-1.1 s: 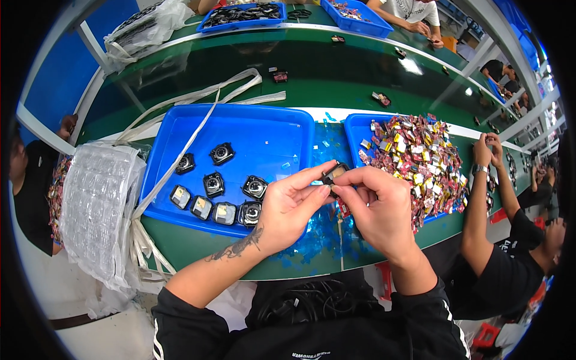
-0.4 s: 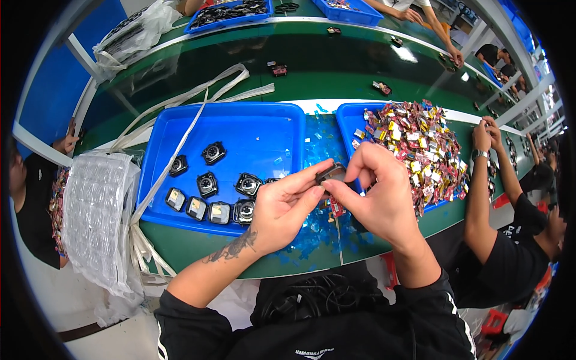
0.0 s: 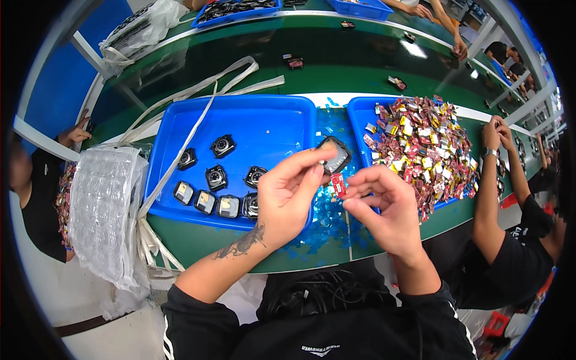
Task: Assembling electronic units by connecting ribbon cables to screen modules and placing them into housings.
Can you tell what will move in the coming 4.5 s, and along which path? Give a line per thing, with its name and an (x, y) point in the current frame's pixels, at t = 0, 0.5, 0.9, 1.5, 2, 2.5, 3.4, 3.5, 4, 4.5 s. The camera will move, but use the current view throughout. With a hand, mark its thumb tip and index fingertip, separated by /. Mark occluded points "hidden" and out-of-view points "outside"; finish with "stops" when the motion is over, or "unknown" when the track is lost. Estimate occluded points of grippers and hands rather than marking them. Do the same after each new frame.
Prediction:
black screen module: (334, 155) (346, 184) (342, 184) (336, 168) (309, 136) (341, 66) stops
red circuit board with battery: (338, 186) (353, 202) (352, 195) (341, 186) (320, 150) (337, 74) stops
black screen module: (216, 177) (216, 177) (216, 177) (216, 177) (216, 177) (239, 167) (294, 144) (287, 148) (310, 151) (314, 166)
left hand: (319, 171)/(329, 148) (337, 202)/(346, 190) (340, 198)/(344, 190) (340, 193)/(344, 163) (305, 165)/(296, 119) (222, 170)/(214, 149) (300, 152)/(293, 134) (298, 151)/(291, 136) (323, 162)/(334, 157) (336, 187)/(337, 178)
right hand: (346, 203)/(350, 182) (364, 192)/(364, 188) (355, 198)/(362, 190) (351, 186)/(371, 181) (333, 141)/(334, 109) (341, 74)/(347, 61) (386, 118)/(386, 115) (392, 112)/(391, 109) (368, 171)/(365, 153) (337, 172)/(347, 168)

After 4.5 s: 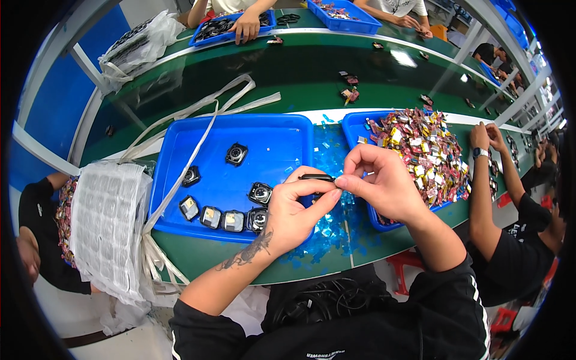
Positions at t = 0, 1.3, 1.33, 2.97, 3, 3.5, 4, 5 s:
black screen module: (316, 178) (308, 175) (308, 173) (342, 181) (342, 181) (335, 168) (338, 191) (338, 179)
red circuit board with battery: hidden (378, 200) (379, 203) (379, 197) (379, 196) (345, 194) (346, 206) (342, 194)
left hand: (336, 197)/(337, 189) (310, 173)/(310, 159) (309, 173)/(307, 158) (334, 202)/(338, 175) (334, 203)/(338, 176) (325, 183)/(324, 157) (334, 207)/(343, 196) (334, 202)/(339, 175)
right hand: (337, 183)/(346, 179) (381, 195)/(379, 185) (377, 200)/(374, 189) (345, 193)/(351, 188) (345, 195)/(353, 190) (353, 205)/(356, 190) (360, 201)/(360, 200) (348, 193)/(360, 190)

